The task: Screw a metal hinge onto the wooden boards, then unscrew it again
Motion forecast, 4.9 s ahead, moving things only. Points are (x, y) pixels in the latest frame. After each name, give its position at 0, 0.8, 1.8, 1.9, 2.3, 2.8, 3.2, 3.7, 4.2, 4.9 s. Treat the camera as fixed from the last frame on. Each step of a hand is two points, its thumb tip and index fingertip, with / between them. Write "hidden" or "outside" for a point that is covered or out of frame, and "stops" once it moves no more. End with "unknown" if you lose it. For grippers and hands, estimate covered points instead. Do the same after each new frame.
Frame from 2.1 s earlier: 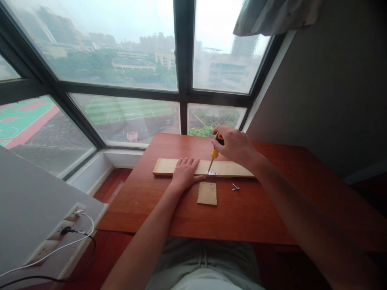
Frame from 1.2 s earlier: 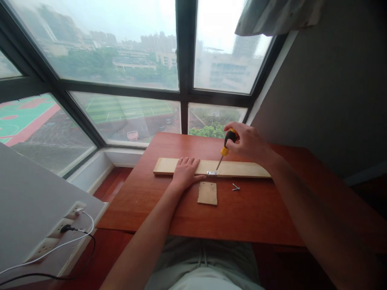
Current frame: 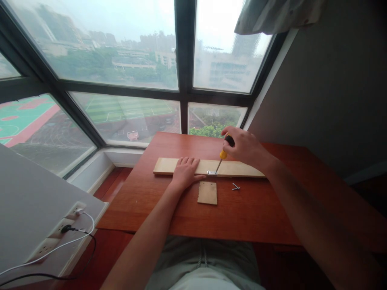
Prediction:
right hand: (226, 142)/(222, 137) (223, 139)/(222, 138) (226, 144)/(220, 138) (225, 145)/(219, 139) (225, 143)/(222, 138) (222, 144)/(225, 141) (223, 144)/(224, 140) (223, 141)/(228, 141) (221, 142)/(222, 141) (228, 135)/(230, 136)

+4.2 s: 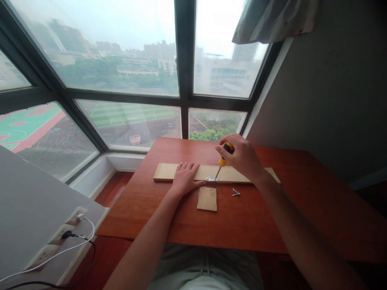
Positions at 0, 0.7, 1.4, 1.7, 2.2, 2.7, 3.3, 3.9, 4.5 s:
right hand: (220, 148)/(221, 146) (226, 141)/(229, 141) (231, 139)/(232, 141) (238, 138)/(228, 138) (228, 143)/(220, 139) (226, 148)/(224, 137) (221, 151)/(213, 138) (224, 152)/(216, 144) (219, 147)/(220, 144)

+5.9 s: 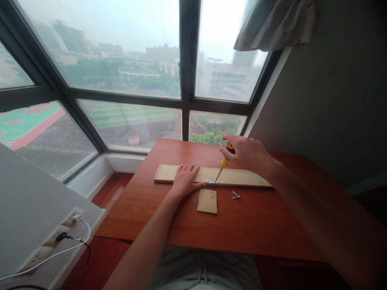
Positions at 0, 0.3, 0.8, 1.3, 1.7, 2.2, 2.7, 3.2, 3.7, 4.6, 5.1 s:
yellow and black screwdriver: (225, 162) (225, 163) (222, 162) (228, 160) (237, 188) (254, 193) (250, 182) (258, 194) (260, 198) (263, 198) (248, 178)
silver screw: (216, 180) (216, 180) (216, 181) (216, 180) (216, 180) (216, 180) (218, 176) (232, 188) (234, 193) stops
right hand: (223, 150)/(224, 142) (229, 155)/(219, 140) (224, 153)/(219, 145) (234, 147)/(229, 139) (232, 172)/(222, 165) (214, 177)/(221, 181) (220, 176)/(219, 177) (236, 189)/(235, 191) (240, 194)/(238, 195) (242, 193)/(241, 192) (239, 157)/(238, 143)

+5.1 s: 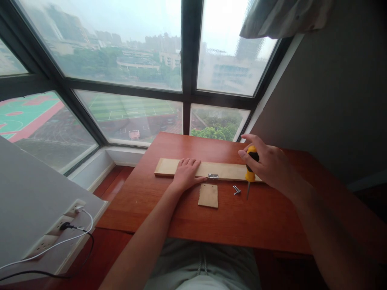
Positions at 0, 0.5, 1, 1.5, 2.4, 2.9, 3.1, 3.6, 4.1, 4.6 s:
yellow and black screwdriver: (250, 173) (224, 159) (222, 158) (219, 160) (216, 159) stops
right hand: (242, 152)/(242, 138) (225, 141)/(225, 134) (223, 141)/(224, 136) (217, 147)/(216, 141) (218, 147)/(213, 140) (220, 145)/(216, 136) (218, 146)/(215, 136) (217, 146)/(216, 136) (218, 146)/(217, 135) (221, 148)/(216, 134)

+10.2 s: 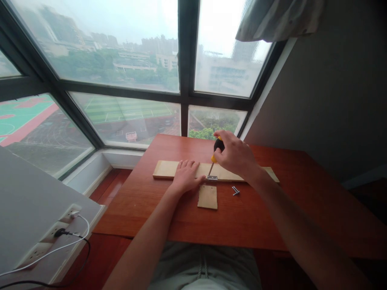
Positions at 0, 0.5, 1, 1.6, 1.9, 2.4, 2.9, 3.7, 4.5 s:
yellow and black screwdriver: (215, 158) (216, 158) (216, 158) (216, 158) (216, 158) (216, 157) (241, 170) (239, 182) (240, 178)
right hand: (218, 149)/(215, 136) (221, 149)/(216, 137) (221, 151)/(215, 137) (218, 149)/(215, 135) (221, 151)/(215, 136) (215, 147)/(217, 131) (228, 151)/(220, 143) (207, 175)/(210, 176) (210, 176)/(211, 178)

